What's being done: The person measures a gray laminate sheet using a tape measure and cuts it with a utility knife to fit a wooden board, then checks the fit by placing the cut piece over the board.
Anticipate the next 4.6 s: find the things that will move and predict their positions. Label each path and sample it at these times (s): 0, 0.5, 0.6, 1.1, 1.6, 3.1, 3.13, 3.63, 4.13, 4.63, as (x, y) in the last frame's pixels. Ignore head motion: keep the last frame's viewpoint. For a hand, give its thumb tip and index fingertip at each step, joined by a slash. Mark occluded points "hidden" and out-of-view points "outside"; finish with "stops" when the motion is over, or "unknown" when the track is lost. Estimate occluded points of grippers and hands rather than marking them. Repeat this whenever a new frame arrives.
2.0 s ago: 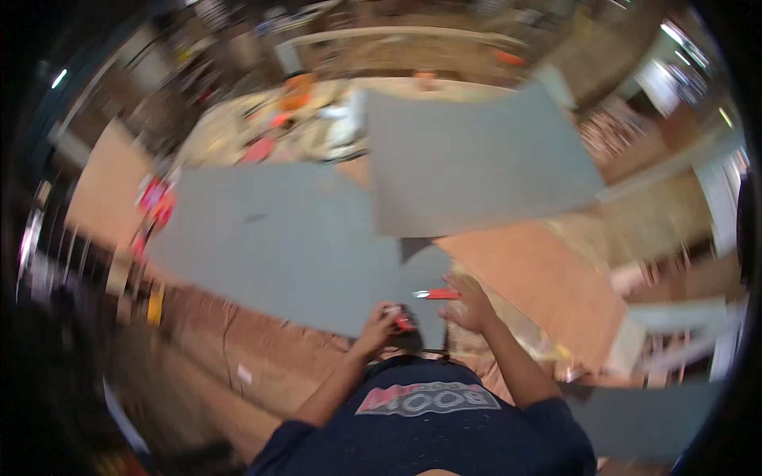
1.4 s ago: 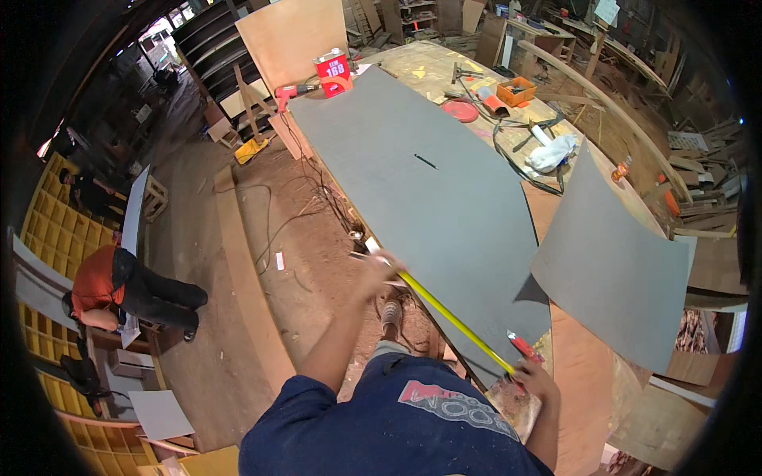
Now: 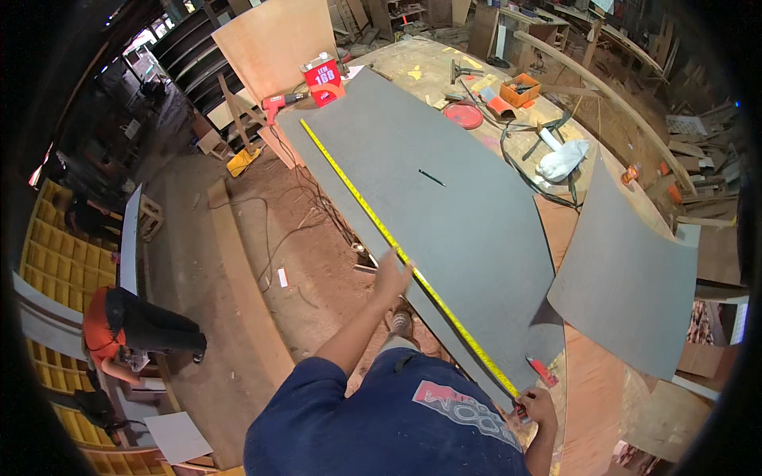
red and black tape measure with yellow blade: (522, 408) (518, 377) (514, 371) (506, 366) (545, 391) (526, 386) (525, 385) (471, 346) (414, 343) (387, 310)
left hand: (411, 263)/(394, 249) (463, 357)/(451, 313) (461, 356)/(445, 314) (457, 356)/(436, 315) (453, 356)/(433, 315) (431, 343)/(423, 322) (427, 342)/(419, 321) (347, 323)/(344, 309) (302, 315)/(304, 311) (336, 222)/(343, 217)
right hand: (519, 399)/(520, 401) (519, 368)/(520, 369) (516, 362)/(518, 363) (505, 358)/(509, 357) (543, 388)/(547, 388) (523, 369)/(518, 375) (520, 369)/(516, 374) (463, 330)/(460, 333) (409, 330)/(404, 330) (379, 297)/(376, 302)

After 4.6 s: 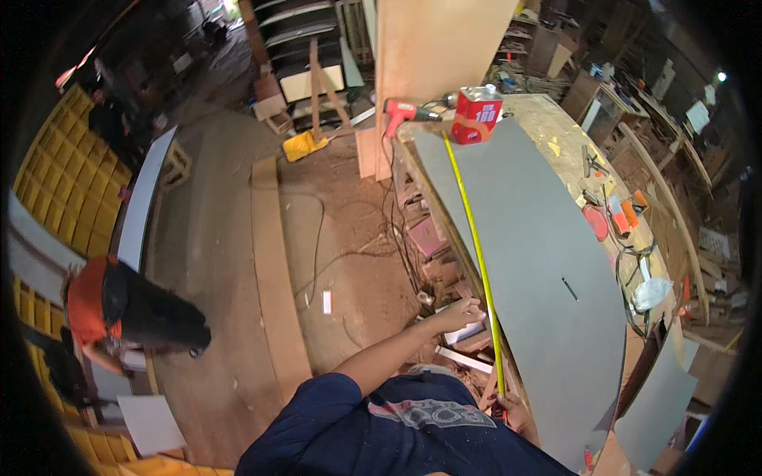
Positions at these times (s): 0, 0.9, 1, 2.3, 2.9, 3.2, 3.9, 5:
red and black tape measure with yellow blade: (501, 408) (408, 262) (394, 243) (371, 139) (371, 135) (373, 134) (370, 130) (374, 138)
left hand: (478, 313)/(474, 301) (346, 185)/(351, 191) (330, 175)/(334, 182) (366, 160)/(361, 174) (371, 160)/(365, 163) (370, 164)/(370, 172) (369, 154)/(365, 160) (374, 146)/(370, 160)
right hand: (496, 395)/(489, 397) (403, 263)/(407, 277) (391, 246)/(394, 259) (368, 135)/(373, 138) (370, 130)/(377, 134) stops

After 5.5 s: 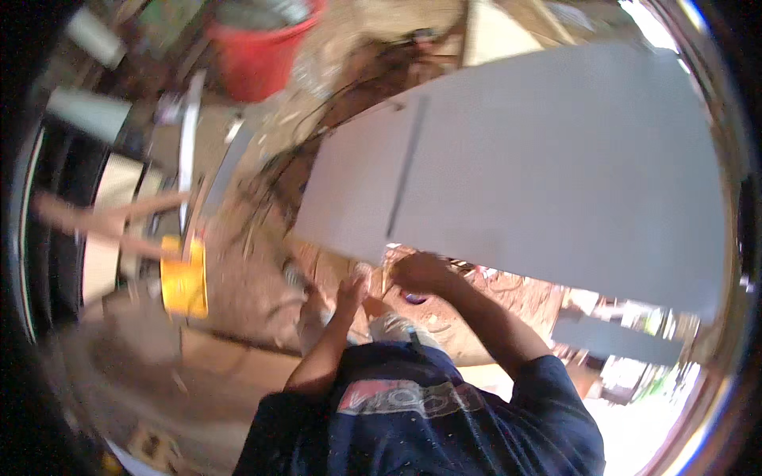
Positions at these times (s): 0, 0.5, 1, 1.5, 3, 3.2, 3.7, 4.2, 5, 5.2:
red and black tape measure with yellow blade: (414, 293) (457, 363) (511, 414) (529, 398) (601, 335) (615, 321) (608, 297) (600, 294) (614, 301) (614, 301)
short curled gray laminate sheet: hidden (628, 221) (628, 221) (628, 221) (614, 227) (613, 243) (600, 262) (595, 256) stops
left hand: (372, 291)/(368, 278) (380, 305)/(370, 313) (477, 343)/(469, 336) (542, 334)/(539, 330) (617, 260)/(613, 255) (616, 274)/(612, 270) (585, 289)/(582, 289) (579, 282)/(581, 275) stops
right hand: (403, 286)/(409, 282) (455, 350)/(450, 352) (521, 402)/(509, 404) (540, 392)/(532, 391) (606, 326)/(601, 329) (617, 313)/(614, 316) (611, 292)/(608, 294) (604, 289)/(601, 290) (611, 296)/(610, 298) (611, 297)/(610, 299)

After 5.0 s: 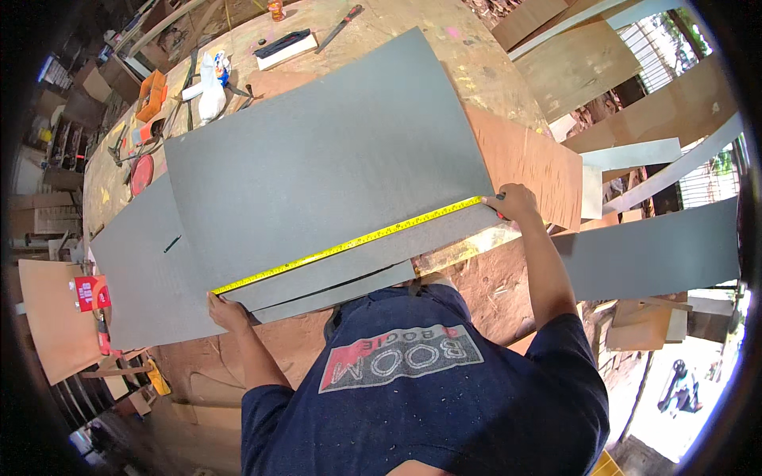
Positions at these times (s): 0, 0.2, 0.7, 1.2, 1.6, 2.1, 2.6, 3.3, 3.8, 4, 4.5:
red and black tape measure with yellow blade: (501, 208) (502, 208) (504, 208) (510, 211) (476, 237) (434, 261) (468, 226) (471, 184) (472, 152) stops
short curled gray laminate sheet: (333, 178) (333, 177) (333, 175) (322, 176) (283, 207) (254, 228) (261, 224) (267, 216) (266, 224) (273, 226) (262, 223)
red utility knife: (391, 208) (391, 208) (391, 208) (391, 208) (391, 208) (391, 208) (391, 208) (391, 208) (395, 189) (401, 174) (419, 172)
left hand: (220, 298)/(208, 291) (220, 297)/(208, 291) (219, 298)/(208, 291) (209, 296)/(205, 301) (181, 318)/(182, 322) (169, 339)/(165, 347) (194, 321)/(173, 345) (381, 262)/(354, 238) (363, 307)/(354, 278) (369, 306)/(359, 274) (380, 294)/(363, 275)
right hand: (484, 202)/(503, 200) (485, 204)/(504, 202) (488, 201)/(503, 199) (495, 202)/(503, 203) (465, 225)/(472, 227) (423, 247)/(430, 249) (458, 202)/(462, 192) (428, 151)/(444, 130) (405, 204)/(403, 188) (410, 185)/(408, 164) (421, 176)/(422, 149)

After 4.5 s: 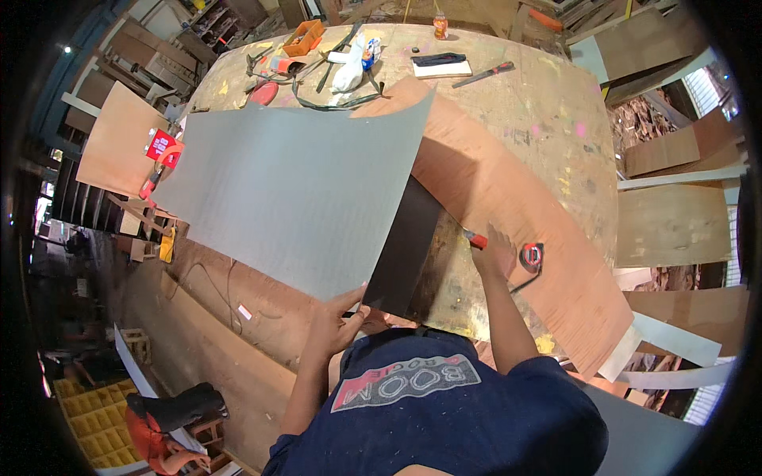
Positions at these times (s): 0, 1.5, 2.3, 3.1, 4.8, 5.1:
short curled gray laminate sheet: (307, 196) (348, 201) (395, 194) (347, 184) (351, 200) (345, 201)
red utility knife: (476, 239) (494, 210) stops
red glue can: (164, 149) (164, 149) (164, 149) (164, 149) (219, 139) (229, 145)
black pen: (252, 162) (252, 162) (252, 162) (275, 158) hidden hidden
left hand: (367, 308)/(366, 285) (342, 288)/(340, 268) (196, 246)/(188, 235) (218, 234)/(224, 233) (233, 221)/(236, 220) (234, 216)/(233, 216)
right hand: (476, 243)/(491, 221) (390, 289)/(397, 262) (380, 230)/(398, 222) (273, 159)/(278, 156) (201, 130)/(212, 124) (215, 145)/(226, 138)

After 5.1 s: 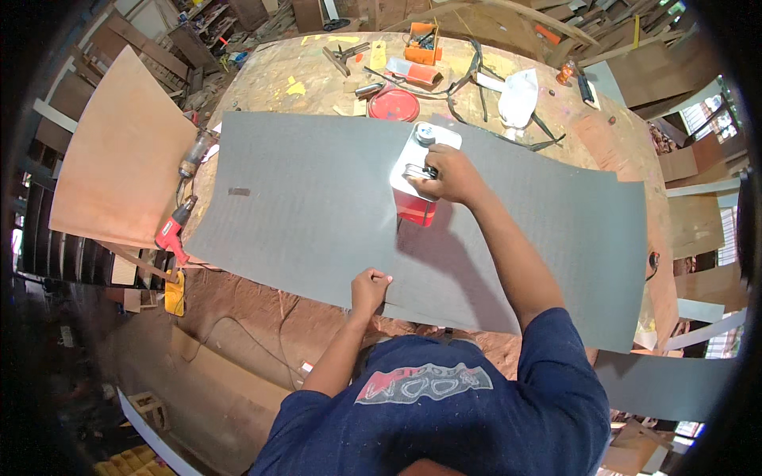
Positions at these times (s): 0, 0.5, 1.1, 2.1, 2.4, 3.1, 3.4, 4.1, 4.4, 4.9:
red and black tape measure with yellow blade: (654, 259) (654, 259) (654, 259) (652, 258) (651, 254) (605, 300) (632, 289) (642, 285) (638, 287) (635, 291)
left hand: (391, 277)/(383, 277) (392, 290)/(383, 293) (392, 289)/(381, 282) (510, 322)/(508, 315) (546, 324)/(540, 319) (587, 304)/(582, 294) (420, 270)/(412, 264) (390, 264)/(382, 260) (398, 263)/(387, 258) (398, 269)/(379, 262)
right hand: (417, 180)/(435, 171) (409, 200)/(425, 187) (566, 271)/(569, 275) (646, 262)/(657, 263) (644, 249)/(653, 254) (597, 305)/(601, 288) (618, 288)/(623, 283) (627, 282)/(631, 279) (621, 284)/(627, 281) (617, 295)/(625, 286)

